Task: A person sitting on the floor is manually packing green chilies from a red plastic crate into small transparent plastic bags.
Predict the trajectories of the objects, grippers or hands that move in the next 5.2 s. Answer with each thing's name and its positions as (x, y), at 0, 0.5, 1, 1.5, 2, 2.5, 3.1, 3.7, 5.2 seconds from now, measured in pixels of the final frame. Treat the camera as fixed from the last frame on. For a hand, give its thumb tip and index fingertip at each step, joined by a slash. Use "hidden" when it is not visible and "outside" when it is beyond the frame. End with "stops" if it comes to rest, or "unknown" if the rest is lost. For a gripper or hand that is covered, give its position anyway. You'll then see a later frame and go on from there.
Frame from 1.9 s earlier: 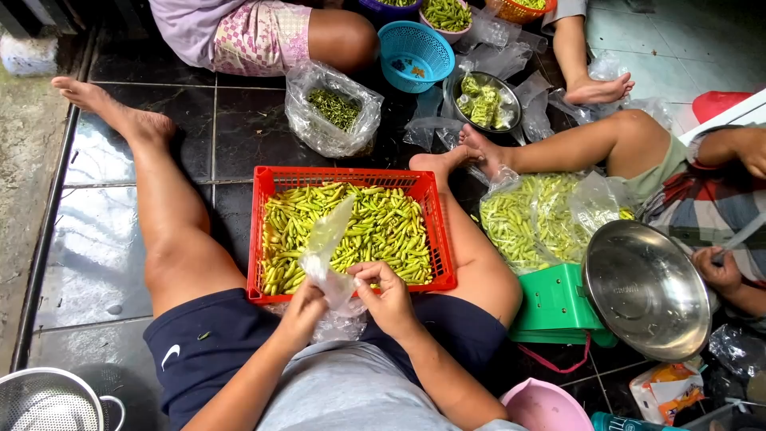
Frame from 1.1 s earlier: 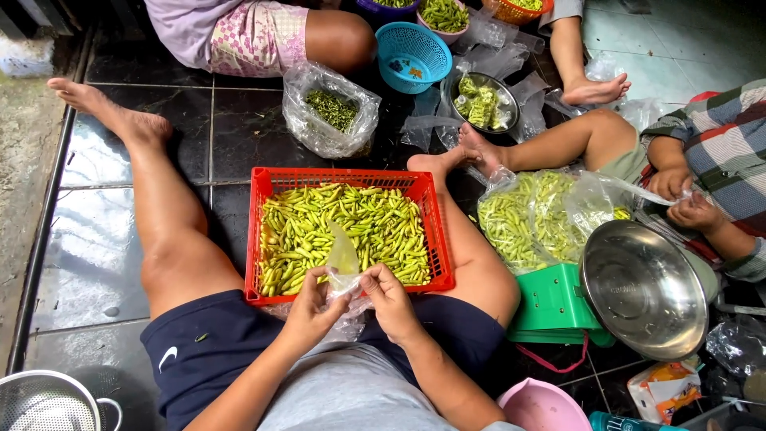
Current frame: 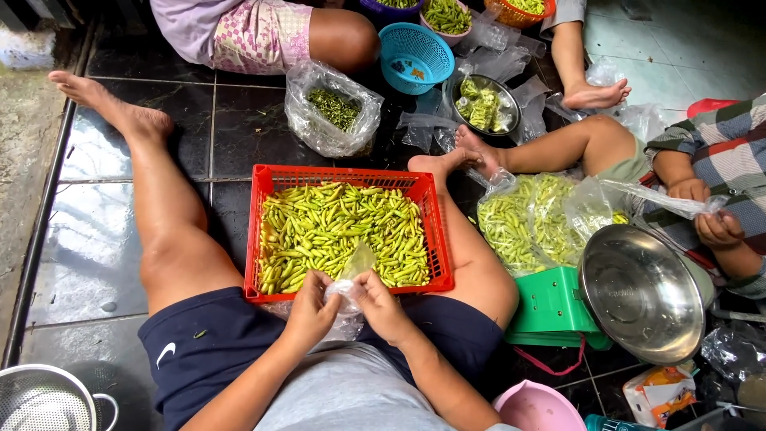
small clear plastic bag: (351, 278) (348, 277) (350, 283) (351, 285) (326, 269) (309, 254) (315, 255) (320, 255) (311, 260)
left hand: (338, 299)/(330, 287) (354, 298)/(335, 282) (344, 296)/(343, 289) (343, 299)/(340, 287) (341, 283)/(328, 249) (326, 264)/(303, 241) (326, 270)/(309, 244) (326, 275)/(311, 246) (330, 268)/(307, 245)
right hand: (351, 288)/(351, 286) (364, 293)/(363, 270) (362, 288)/(356, 262) (353, 291)/(349, 292) (326, 278)/(323, 274) (324, 287)/(331, 245) (339, 277)/(344, 257) (348, 243)/(342, 237) (323, 254)/(307, 242)

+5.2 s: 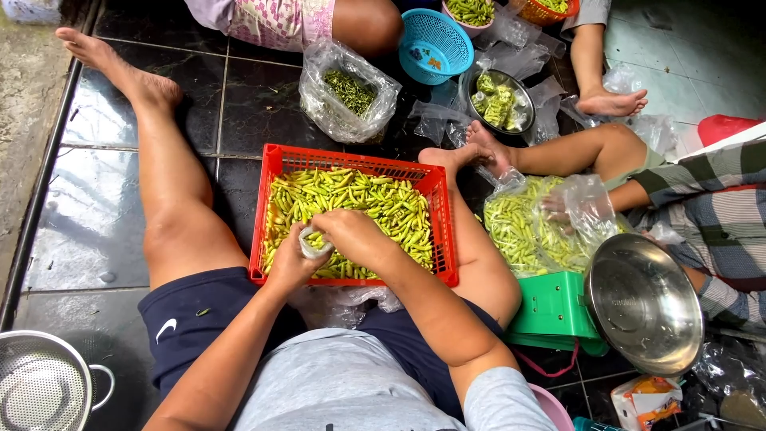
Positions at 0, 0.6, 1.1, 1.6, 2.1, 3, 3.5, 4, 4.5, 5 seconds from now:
right hand: (328, 237)/(313, 224) (316, 332)/(312, 324) (310, 317)/(307, 315) (305, 317)/(308, 313) (294, 317)/(297, 312) (324, 317)/(317, 314) (325, 319)/(327, 322) (315, 317)/(319, 313) (325, 322)/(323, 317) (373, 294)/(369, 287)

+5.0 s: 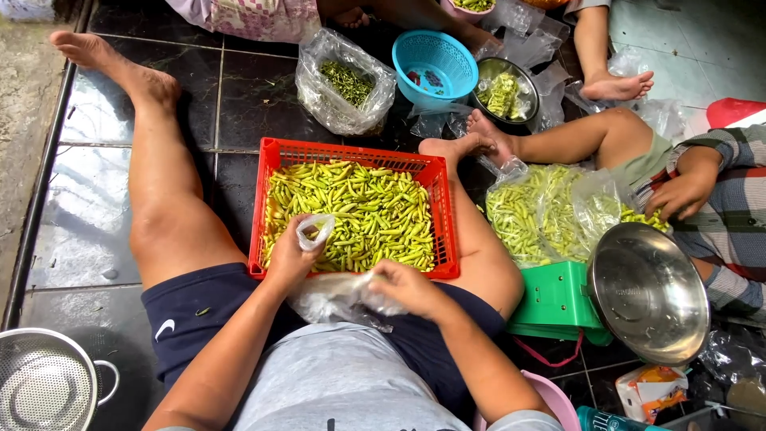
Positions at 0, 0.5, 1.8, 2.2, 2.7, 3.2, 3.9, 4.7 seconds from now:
bunch of empty clear plastic bags: (357, 293) (428, 174) (419, 238) (314, 316) (325, 307) stops
right hand: (373, 290)/(369, 283) (443, 193)/(417, 184) (442, 266)/(444, 259) (359, 324)/(341, 316) (355, 323)/(343, 299) (343, 265)/(339, 234) (355, 223)/(346, 218) (331, 212)/(318, 210)

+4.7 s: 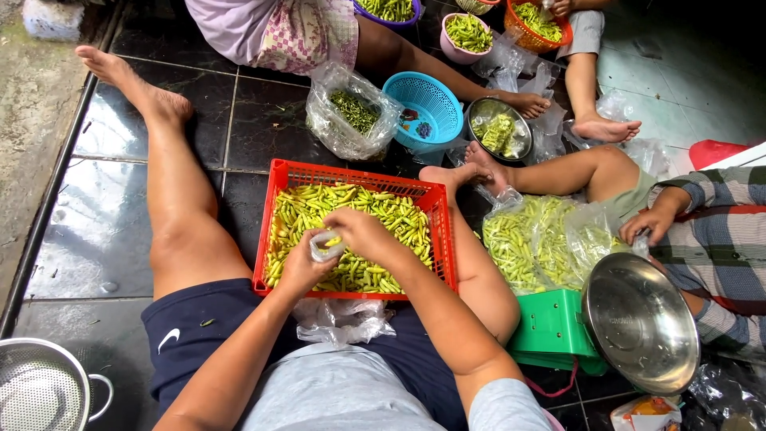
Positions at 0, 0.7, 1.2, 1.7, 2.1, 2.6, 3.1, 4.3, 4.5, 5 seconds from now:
small clear plastic bag: (326, 245) (329, 248) (332, 248) (330, 247) (325, 248) (329, 242) (341, 242) (373, 219) (369, 222) (387, 212)
left hand: (342, 260)/(326, 234) (342, 260)/(327, 235) (342, 261)/(330, 236) (344, 262)/(328, 233) (344, 262)/(328, 231) (351, 263)/(327, 222) (344, 263)/(336, 252) (342, 263)/(335, 255) (344, 266)/(336, 256) (337, 244)/(353, 261)
right hand: (340, 230)/(327, 227) (361, 282)/(354, 265) (370, 240)/(360, 237) (344, 240)/(330, 240) (329, 249)/(328, 253) (342, 234)/(341, 227) (340, 250)/(329, 219) (458, 160)/(463, 151) (423, 195)/(392, 193) (358, 215)/(347, 235)

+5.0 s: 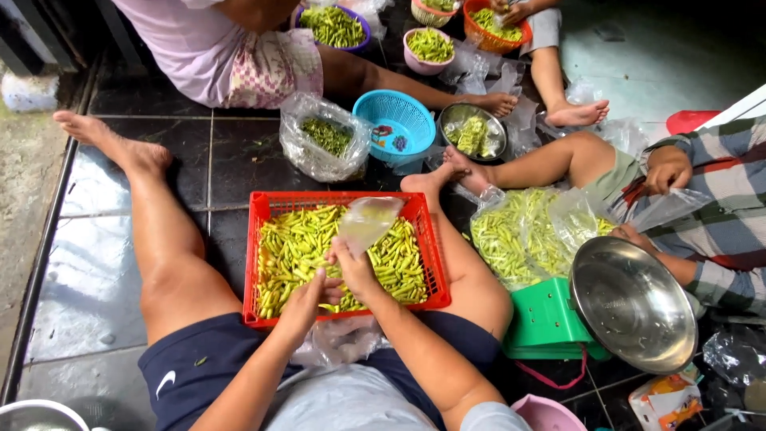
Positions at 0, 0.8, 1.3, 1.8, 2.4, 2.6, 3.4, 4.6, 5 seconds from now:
small clear plastic bag: (364, 230) (361, 307) (358, 324) (329, 303) (348, 309) (352, 312) (346, 328) (476, 127) (464, 132)
left hand: (320, 270)/(340, 284) (332, 343)/(354, 286) (323, 300)/(317, 267) (323, 314)/(313, 268) (337, 319)/(341, 296) (340, 319)/(342, 299) (340, 326)/(335, 289) (309, 358)/(309, 355) (309, 302)/(306, 308)
right hand: (336, 238)/(328, 260) (342, 303)/(337, 301) (334, 307)/(334, 294) (349, 311)/(338, 280) (336, 303)/(338, 296) (338, 301)/(344, 298) (346, 340)/(331, 301) (495, 148)/(483, 157) (355, 332)/(334, 290)

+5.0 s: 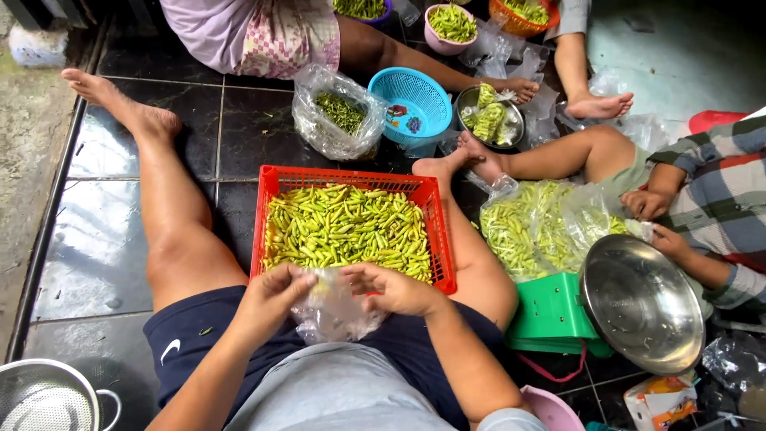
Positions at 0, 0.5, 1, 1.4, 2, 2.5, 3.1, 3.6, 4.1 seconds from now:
small clear plastic bag: (328, 299) (353, 282) (352, 276) (343, 266) (345, 252) (347, 279) stops
left hand: (316, 281)/(313, 287) (295, 250)/(311, 241) (339, 279)/(340, 269) (328, 275)/(327, 271) (329, 272)/(326, 260) (328, 265)/(334, 280) (335, 287)/(333, 284) (339, 292)/(343, 282) (337, 304)/(341, 276)
right hand: (361, 313)/(341, 270) (369, 305)/(373, 298) (369, 301)/(359, 253) (348, 280)/(342, 273) (368, 281)/(364, 281) (373, 275)/(364, 267) (340, 318)/(348, 299) (350, 294)/(356, 289) (354, 297)/(355, 272)

